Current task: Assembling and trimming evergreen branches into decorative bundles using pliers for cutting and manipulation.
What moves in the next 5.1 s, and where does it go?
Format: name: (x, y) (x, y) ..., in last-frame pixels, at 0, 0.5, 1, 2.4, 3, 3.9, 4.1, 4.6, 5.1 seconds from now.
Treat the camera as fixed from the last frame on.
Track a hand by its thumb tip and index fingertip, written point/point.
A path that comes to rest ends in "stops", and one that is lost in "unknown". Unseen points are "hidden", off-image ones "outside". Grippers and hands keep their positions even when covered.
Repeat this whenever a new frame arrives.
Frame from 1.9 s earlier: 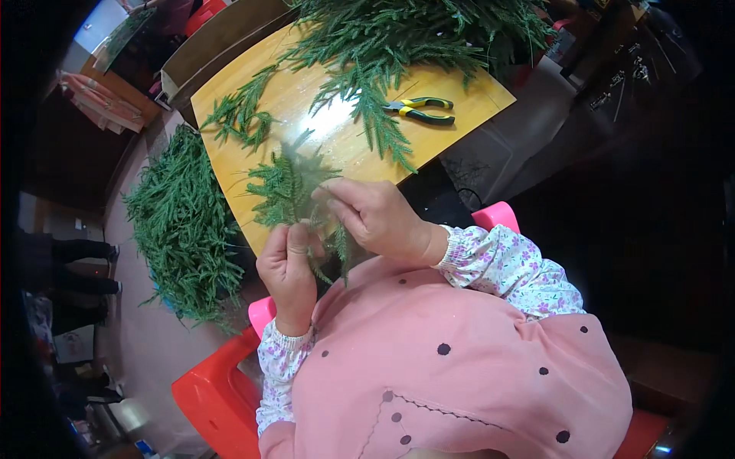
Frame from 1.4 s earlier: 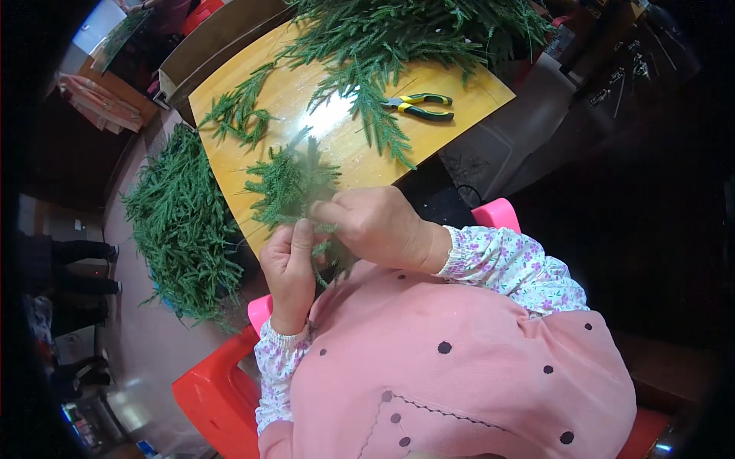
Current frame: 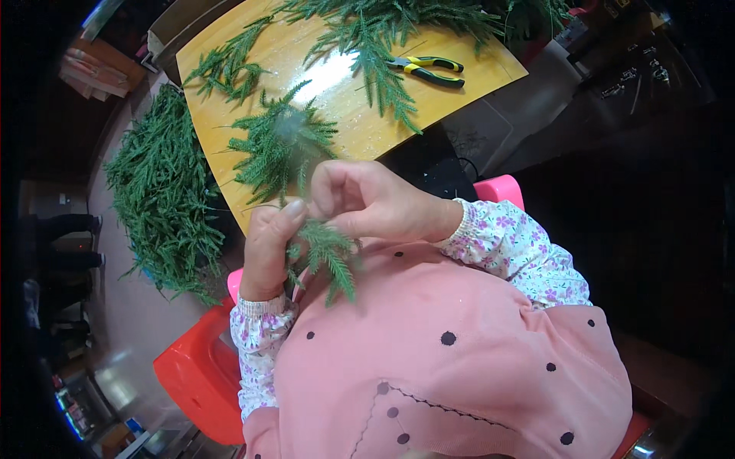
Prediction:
yellow and black pliers: (421, 69) (421, 69) (421, 69) (421, 69) (421, 69) (421, 69) (421, 69) (421, 69) (414, 53)
wired evergreen sprig: (322, 248) (321, 233) (340, 234) (339, 214) (339, 231) (357, 251) (355, 248) (305, 114) outside
left hand: (298, 204)/(311, 226) (276, 180)/(303, 198) (328, 205)/(314, 221) (319, 209)/(319, 202) (303, 214)/(329, 198) (334, 226)/(321, 236) (335, 224)/(316, 228) (262, 112)/(269, 95) outside
right hand: (329, 239)/(327, 219) (333, 200)/(329, 194) (322, 195)/(328, 206) (374, 206)/(365, 193) (359, 207)/(347, 182) (353, 219)/(366, 199) (355, 215)/(365, 199) (362, 106)/(361, 88) outside

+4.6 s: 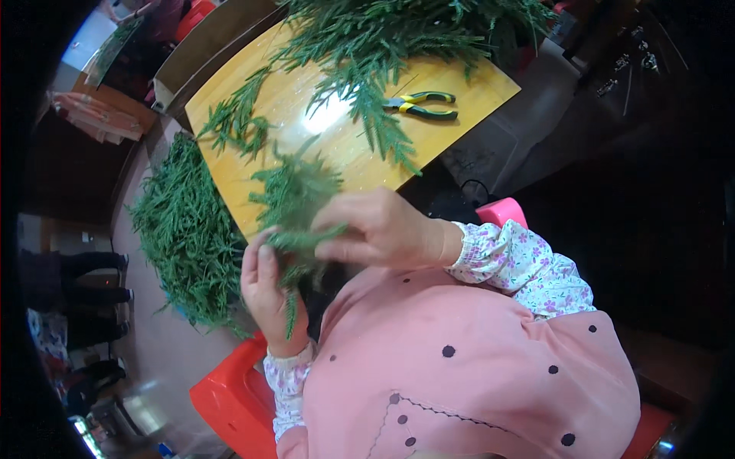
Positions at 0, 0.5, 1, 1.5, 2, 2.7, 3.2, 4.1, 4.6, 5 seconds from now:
yellow and black pliers: (417, 106) (397, 82) (414, 84) (415, 61) (423, 77) (420, 88) (346, 84) (343, 109) (349, 106) (364, 98)
wired evergreen sprig: (294, 250) (219, 61) (209, 57) hidden hidden hidden hidden hidden hidden hidden
wired evergreen sprig: (246, 99) (246, 99) (246, 99) (246, 99) (248, 79) (322, 93) (266, 125) (290, 121) (322, 180) (275, 157)
left hand: (267, 248)/(269, 227) (199, 55)/(203, 54) (196, 52)/(199, 57) (210, 46)/(208, 46) (228, 28)/(225, 30) outside (261, 12)/(247, 4) (269, 13)/(261, 5) (289, 34)/(291, 41) (257, 40)/(251, 42)
right hand: (327, 247)/(325, 232) (386, 23)/(388, 12) (351, 28)/(351, 21) (314, 1)/(317, 12) outside/(329, 15) outside/(348, 5) (320, 6)/outside (311, 22)/(312, 16) (318, 31)/(315, 25) (308, 26)/(308, 20)

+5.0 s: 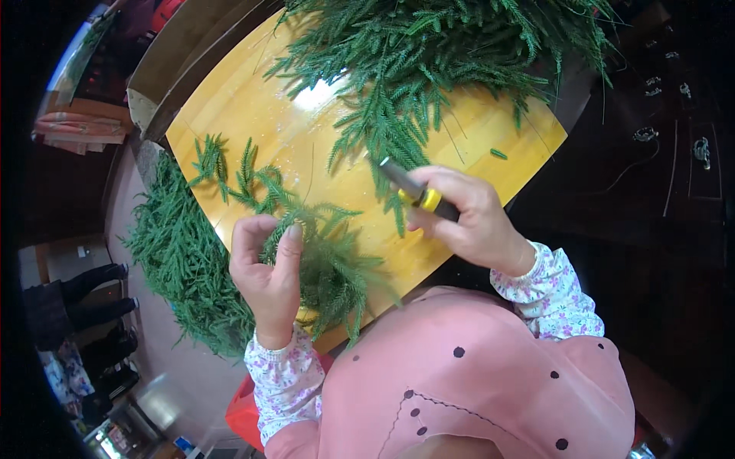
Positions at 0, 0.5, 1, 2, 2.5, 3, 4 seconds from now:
yellow and black pliers: (425, 197) (382, 218) (384, 218) (392, 218) (391, 213) stops
wired evergreen sprig: (301, 235) (297, 226) (347, 220) (327, 214) (359, 205) (379, 205) (376, 210)
left hand: (293, 228)/(278, 229) (306, 239)/(285, 249) (354, 238)/(346, 228) (329, 239)/(323, 231) (365, 229)/(369, 222) (382, 230)/(384, 218) (377, 227)/(376, 221)
right hand: (409, 223)/(404, 193) (390, 235)/(393, 219) (397, 234)/(395, 215) (401, 237)/(404, 220) (407, 224)/(407, 208) (413, 221)/(410, 199) (402, 216)/(402, 201)

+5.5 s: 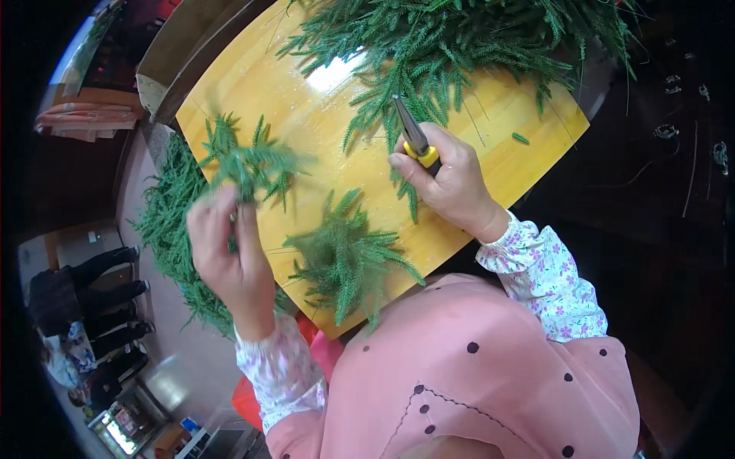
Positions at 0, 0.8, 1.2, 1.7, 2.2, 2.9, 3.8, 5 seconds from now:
yellow and black pliers: (421, 151) (413, 149) (431, 141) (395, 132) (197, 33) (158, 55) (193, 34) (203, 19)
small evergreen sprig: (276, 166) (280, 153) (232, 41) (232, 41) (232, 41) (194, 56) hidden hidden
cardboard box: (193, 40) (193, 40) (193, 40) (193, 40) (193, 40) (193, 40) (195, 32) (183, 29)
left hand: (250, 205)/(245, 192) (254, 166)/(253, 155) (168, 65)/(156, 54) (215, 124)/(204, 114) (166, 83)/(157, 78) (172, 101)/(167, 96) (178, 91)/(172, 85) (164, 79)/(161, 81)
right hand: (390, 166)/(402, 150) (392, 158)/(399, 149) (409, 150)/(416, 141) (371, 140)/(378, 130) (196, 46)/(191, 32) (164, 65)/(166, 62) (202, 32)/(204, 31) (207, 17)/(206, 17)

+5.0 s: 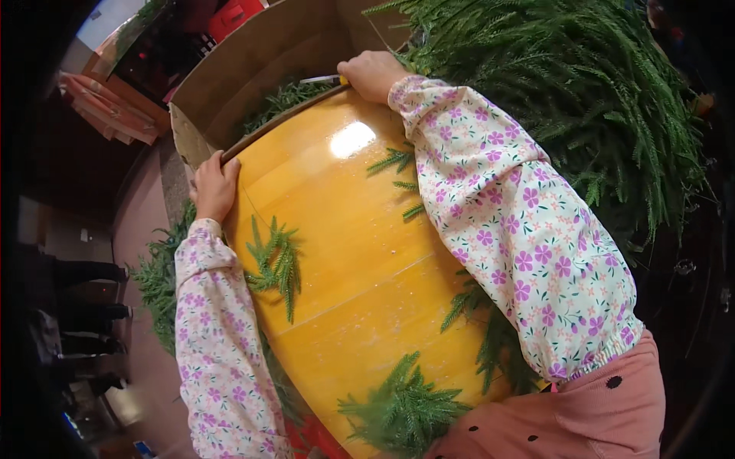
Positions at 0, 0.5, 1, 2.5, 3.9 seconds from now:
yellow and black pliers: (341, 79) hidden hidden outside outside
wired evergreen sprig: (276, 262) (276, 262) (336, 380) (444, 435) (416, 445)
cardboard box: (276, 69) (287, 170) stops
left hand: (232, 162)/(221, 157) (276, 375)/(260, 364) unknown

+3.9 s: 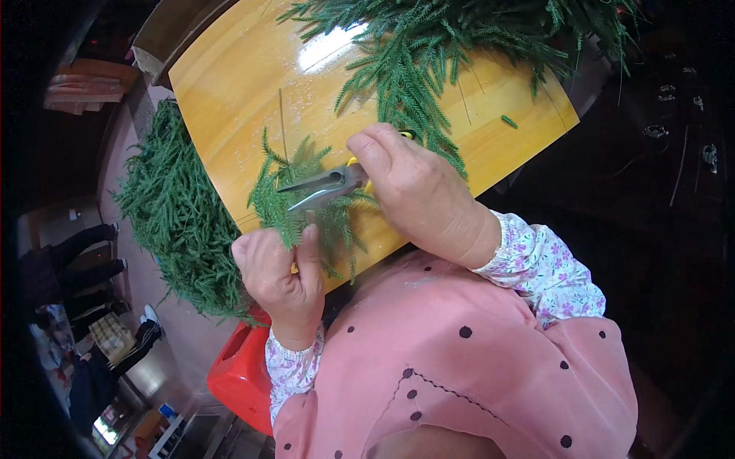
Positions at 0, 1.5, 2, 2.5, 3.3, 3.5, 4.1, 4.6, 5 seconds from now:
yellow and black pliers: (358, 176) (362, 201) (391, 183) (394, 183) (400, 183) (399, 182) (421, 162) (398, 183) (373, 220)
wired evergreen sprig: (281, 207) (294, 192) (303, 178) (304, 173) (301, 177) (303, 176) (290, 167) (302, 192) (290, 191)
left hand: (304, 229)/(301, 217) (329, 231)/(331, 231) (355, 207)/(360, 204) (360, 207)/(361, 202) (374, 208)/(375, 213) (371, 207)/(374, 210) (361, 195)/(358, 183) (394, 236)/(379, 209) (371, 250)/(375, 239)
right hand: (381, 175)/(360, 145) (380, 205)/(367, 183) (385, 189)/(390, 174) (402, 195)/(400, 175) (422, 188)/(406, 161) (420, 187)/(405, 161) (408, 195)/(407, 168) (392, 181)/(397, 149) (379, 206)/(370, 183)

